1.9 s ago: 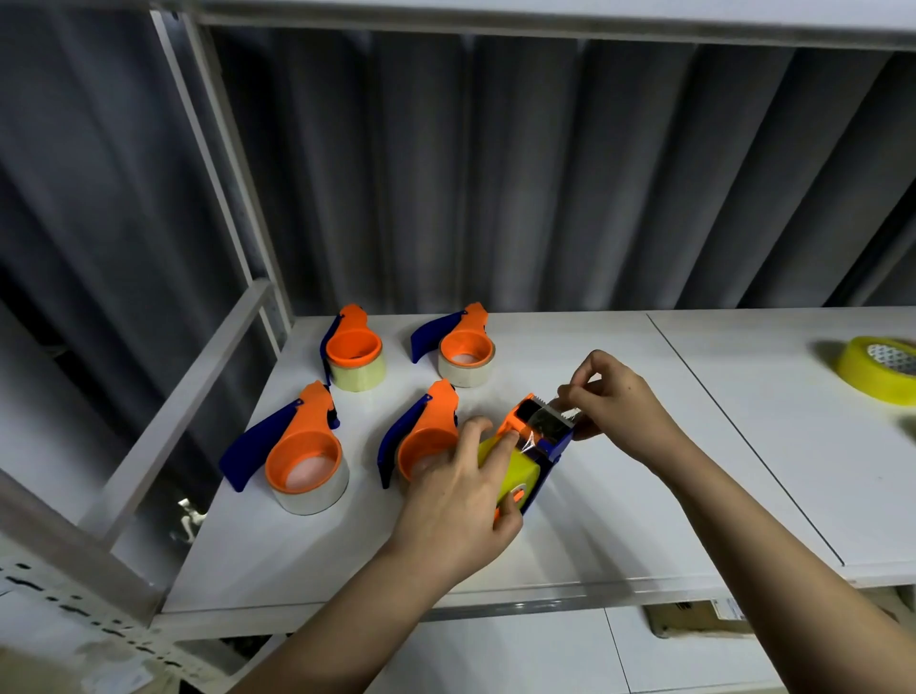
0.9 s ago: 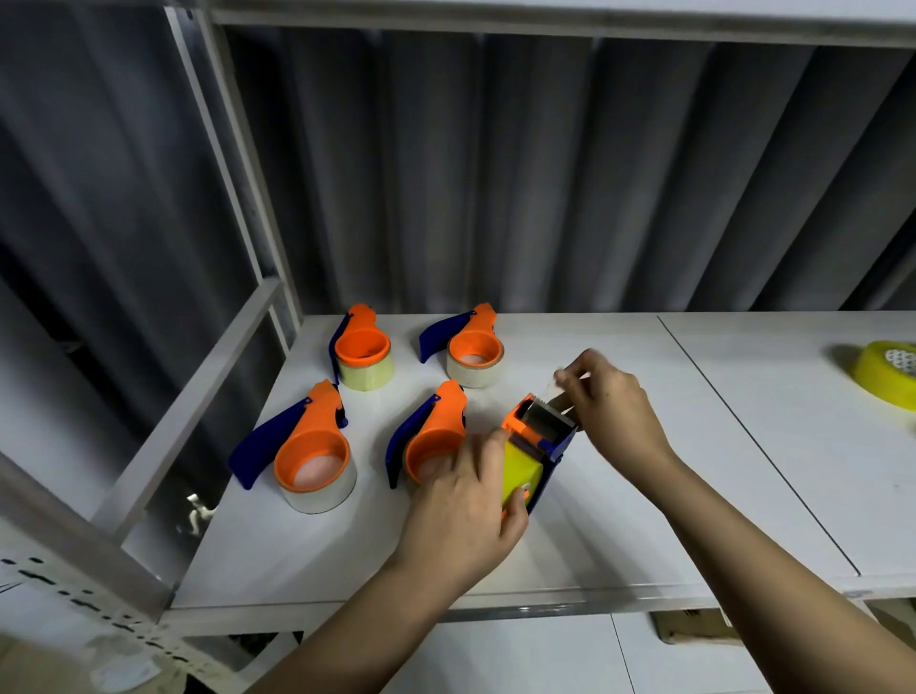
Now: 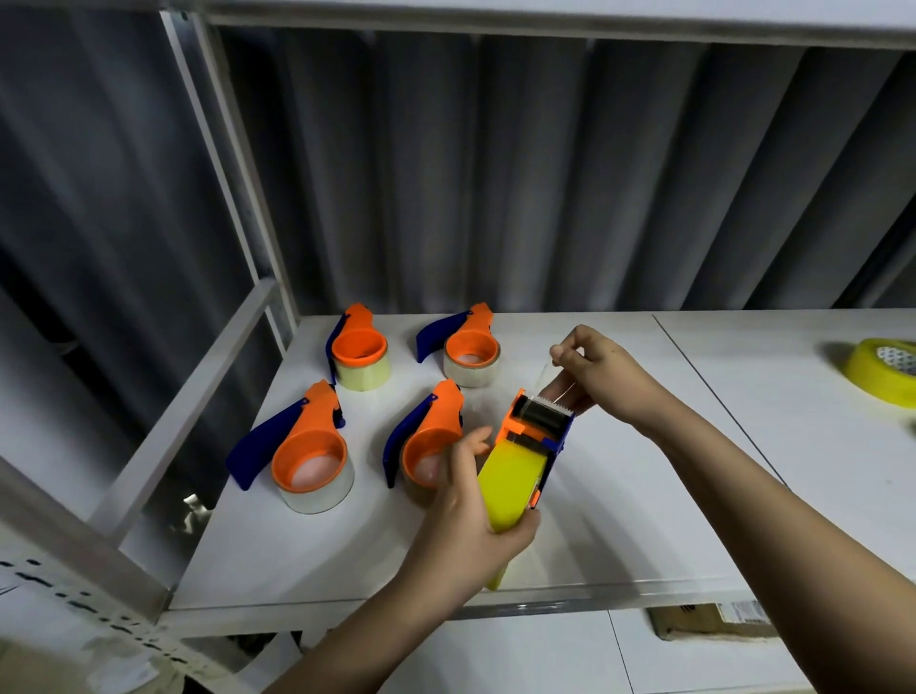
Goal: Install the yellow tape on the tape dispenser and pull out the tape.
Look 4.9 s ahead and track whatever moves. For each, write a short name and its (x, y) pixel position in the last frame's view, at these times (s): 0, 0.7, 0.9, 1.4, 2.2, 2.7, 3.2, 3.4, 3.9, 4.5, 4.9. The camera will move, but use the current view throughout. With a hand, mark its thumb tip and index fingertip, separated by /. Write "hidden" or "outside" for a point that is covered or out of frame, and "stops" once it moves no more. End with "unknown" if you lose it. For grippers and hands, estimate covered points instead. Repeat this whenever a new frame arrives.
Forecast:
tape dispenser with large yellow roll: (514, 477) (504, 493) (504, 494) (499, 497) (499, 503) stops
left hand: (537, 506)/(495, 427) (538, 363)/(528, 367) (533, 363)/(527, 363) (524, 362)/(524, 370) (540, 374)/(535, 381) (529, 374)/(533, 386) (523, 372)/(526, 382) (525, 371)/(527, 380) (519, 367)/(518, 377) (528, 364)/(519, 359) (529, 355)/(522, 355)
right hand: (552, 344)/(557, 360) (530, 345)/(542, 358) (530, 345)/(543, 356) (530, 345)/(537, 358) (532, 364)/(531, 386) (533, 353)/(547, 377) (544, 339)/(546, 354) (531, 352)/(538, 368) (529, 368)/(531, 377) (526, 369)/(519, 380) (524, 371)/(523, 380)

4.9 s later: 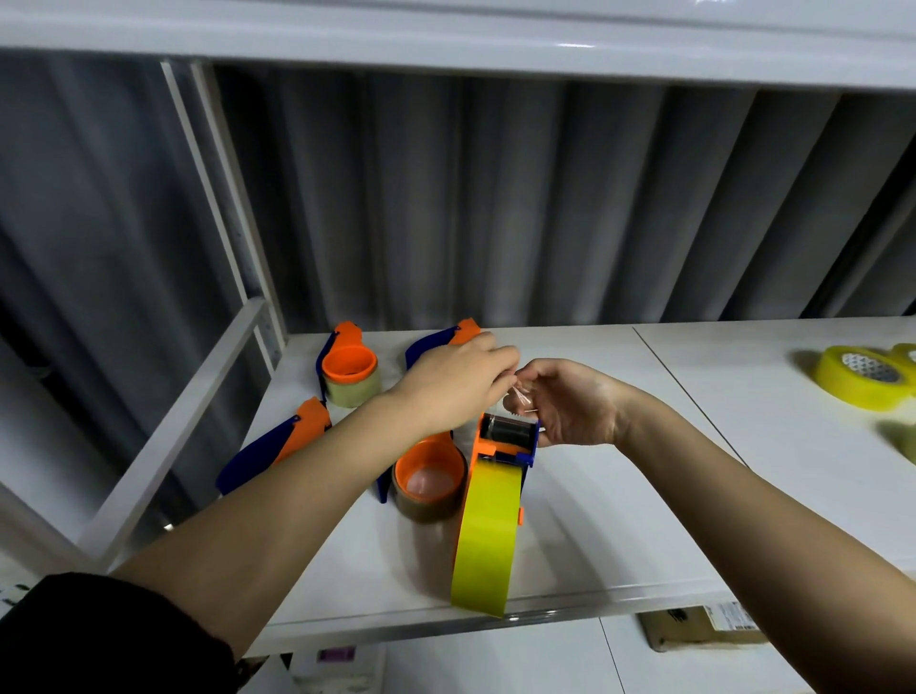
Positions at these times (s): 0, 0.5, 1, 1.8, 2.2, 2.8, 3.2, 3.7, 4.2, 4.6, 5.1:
left hand: (517, 366)/(509, 367) (506, 380)/(511, 393) (502, 390)/(495, 404) (518, 390)/(512, 391) (521, 388)/(512, 403) (516, 388)/(508, 406) (520, 390)/(505, 416) (510, 387)/(500, 418) (486, 377)/(500, 417) (468, 398)/(495, 407) (473, 397)/(497, 414)
right hand: (512, 383)/(512, 391) (503, 365)/(495, 393) (512, 383)/(502, 396) (518, 399)/(506, 393) (511, 391)/(503, 392) (514, 395)/(508, 399) (520, 403)/(506, 399) (517, 408)/(505, 413) (521, 417)/(502, 412) (539, 407)/(503, 413) (550, 411)/(505, 416)

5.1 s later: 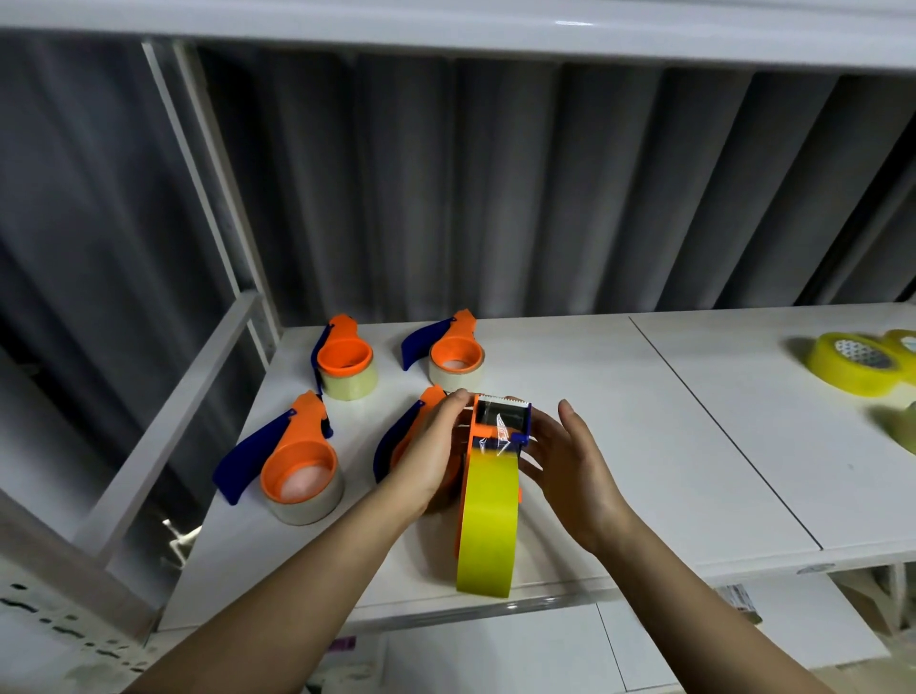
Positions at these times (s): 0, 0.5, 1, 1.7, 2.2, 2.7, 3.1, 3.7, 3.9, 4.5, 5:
tape dispenser with large yellow roll: (491, 495) (492, 500) (490, 497) (494, 504) (475, 508) (465, 505) (477, 473) (528, 391) (540, 399) (564, 414) (559, 450)
left hand: (470, 388)/(494, 405) (477, 386)/(497, 406) (471, 402)/(481, 414) (492, 478)/(483, 452) (471, 467)/(474, 441) (478, 468)/(476, 436) (475, 423)/(477, 417) (548, 367)/(510, 349) (564, 364)/(525, 354) (612, 432)/(584, 385) (586, 490)/(575, 451)
right hand: (547, 402)/(502, 407) (511, 441)/(498, 416) (507, 438)/(501, 417) (524, 402)/(520, 406) (529, 413)/(526, 413) (522, 419)/(518, 424) (553, 354)/(539, 366) (505, 411)/(566, 353) (532, 402)/(583, 354) (595, 407)/(604, 404) (587, 443)/(588, 461)

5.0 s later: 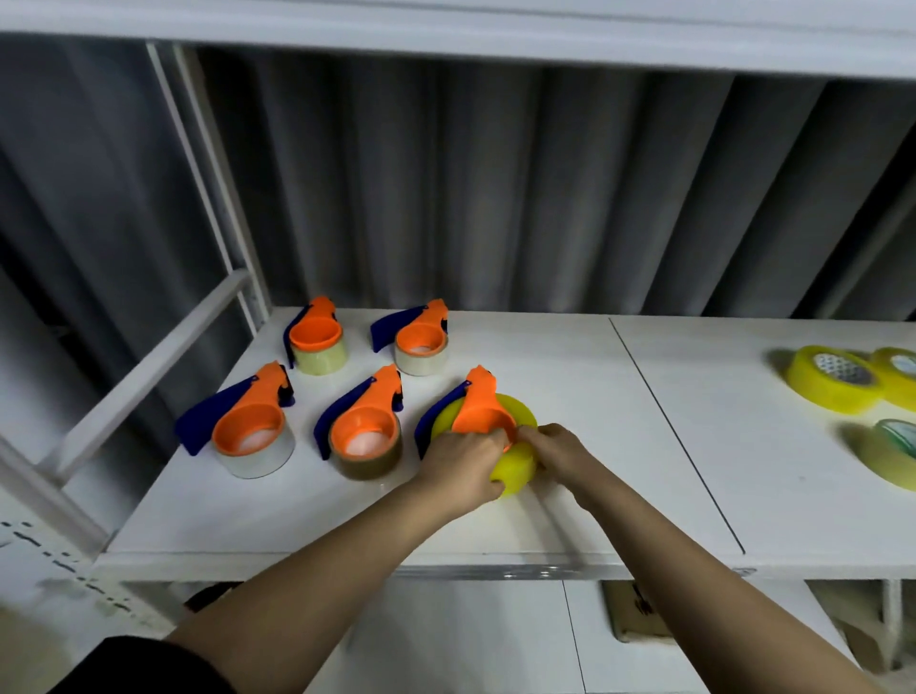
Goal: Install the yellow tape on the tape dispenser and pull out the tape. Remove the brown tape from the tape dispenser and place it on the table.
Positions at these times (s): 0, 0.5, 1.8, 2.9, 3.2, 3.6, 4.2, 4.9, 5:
tape dispenser with large yellow roll: (482, 429) (486, 437) (428, 426) stops
orange and blue tape dispenser: (364, 419) (364, 419) (366, 409) (365, 353) (365, 346) (371, 342) (365, 328) (378, 317) (379, 316)
brown tape roll: (366, 461) (366, 461) hidden (362, 393) (362, 384) (364, 375) (364, 361) (374, 348) (376, 347)
left hand: (505, 469)/(503, 433) (500, 479)/(504, 453) (385, 447)/(381, 445) (350, 351)/(390, 359) (345, 350)/(390, 358) (347, 340)/(389, 344) (349, 331)/(393, 338) (355, 316)/(386, 318) (355, 317)/(389, 317)
right hand: (508, 424)/(517, 445) (512, 437)/(538, 436) (398, 406)/(403, 410) (357, 374)/(379, 328) (354, 368)/(383, 333) (351, 367)/(387, 315) (357, 350)/(380, 316) (352, 338)/(399, 300) (362, 338)/(397, 303)

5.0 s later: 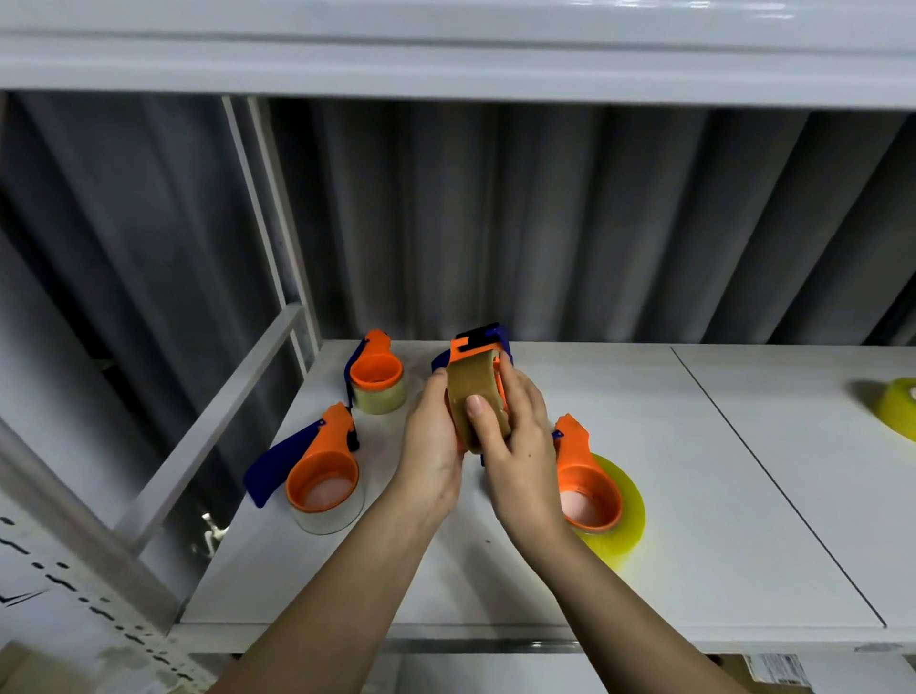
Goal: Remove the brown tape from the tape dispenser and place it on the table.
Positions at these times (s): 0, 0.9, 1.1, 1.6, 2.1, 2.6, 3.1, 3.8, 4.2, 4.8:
orange and blue tape dispenser: (475, 363) (468, 339) (475, 339) (465, 355) (464, 360) (467, 348) (462, 359) (462, 441) (460, 477) (454, 473)
brown tape roll: (475, 398) (472, 391) (478, 394) (489, 400) (495, 387) (507, 382) (570, 363) (586, 375) (568, 388) (555, 398)
left hand: (453, 366)/(484, 364) (434, 346)/(458, 344) (438, 343)/(460, 348) (444, 345)/(458, 341) (457, 357)/(468, 359) (458, 359)/(468, 360) (445, 353)/(459, 347) (452, 419)/(467, 415) (452, 463)/(474, 458) (440, 447)/(422, 442)
right hand: (475, 394)/(495, 349) (481, 359)/(484, 337) (468, 370)/(480, 338) (495, 363)/(495, 334) (487, 392)/(505, 327) (492, 387)/(504, 335) (556, 353)/(585, 322) (565, 371)/(602, 336) (547, 383)/(583, 345) (533, 397)/(567, 353)

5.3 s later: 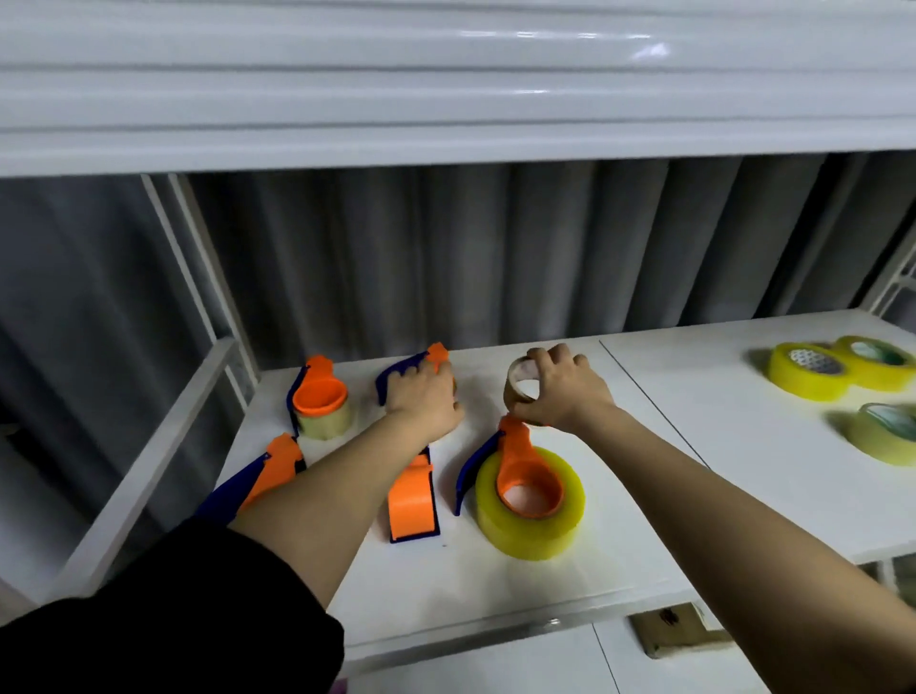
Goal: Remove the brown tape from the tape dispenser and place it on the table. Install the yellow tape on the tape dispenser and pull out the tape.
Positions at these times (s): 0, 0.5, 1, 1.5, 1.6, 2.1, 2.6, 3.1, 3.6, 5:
brown tape roll: (525, 388) (701, 381) (774, 380) (829, 370) (843, 365) (892, 340) (893, 326) (884, 329) (895, 318) (860, 373)
yellow tape roll: (810, 371) (810, 371) (810, 371) (810, 371) (810, 371) (810, 371) (807, 373) (791, 370) (779, 350) (803, 349)
left hand: (459, 394)/(440, 360) (628, 388)/(604, 360) (710, 385)/(686, 358) (763, 377)/(739, 357) (779, 375)/(754, 355) (866, 372)/(831, 348) (881, 377)/(838, 362) (872, 387)/(831, 366) (853, 348)/(808, 329) (852, 319)/(855, 329)
right hand: (507, 398)/(531, 350) (691, 394)/(704, 350) (767, 391)/(778, 350) (827, 383)/(832, 344) (842, 380)/(845, 341) (896, 360)/(883, 317) (894, 341)/(883, 302) (886, 343)/(874, 306) (895, 333)/(887, 295) (850, 329)/(830, 332)

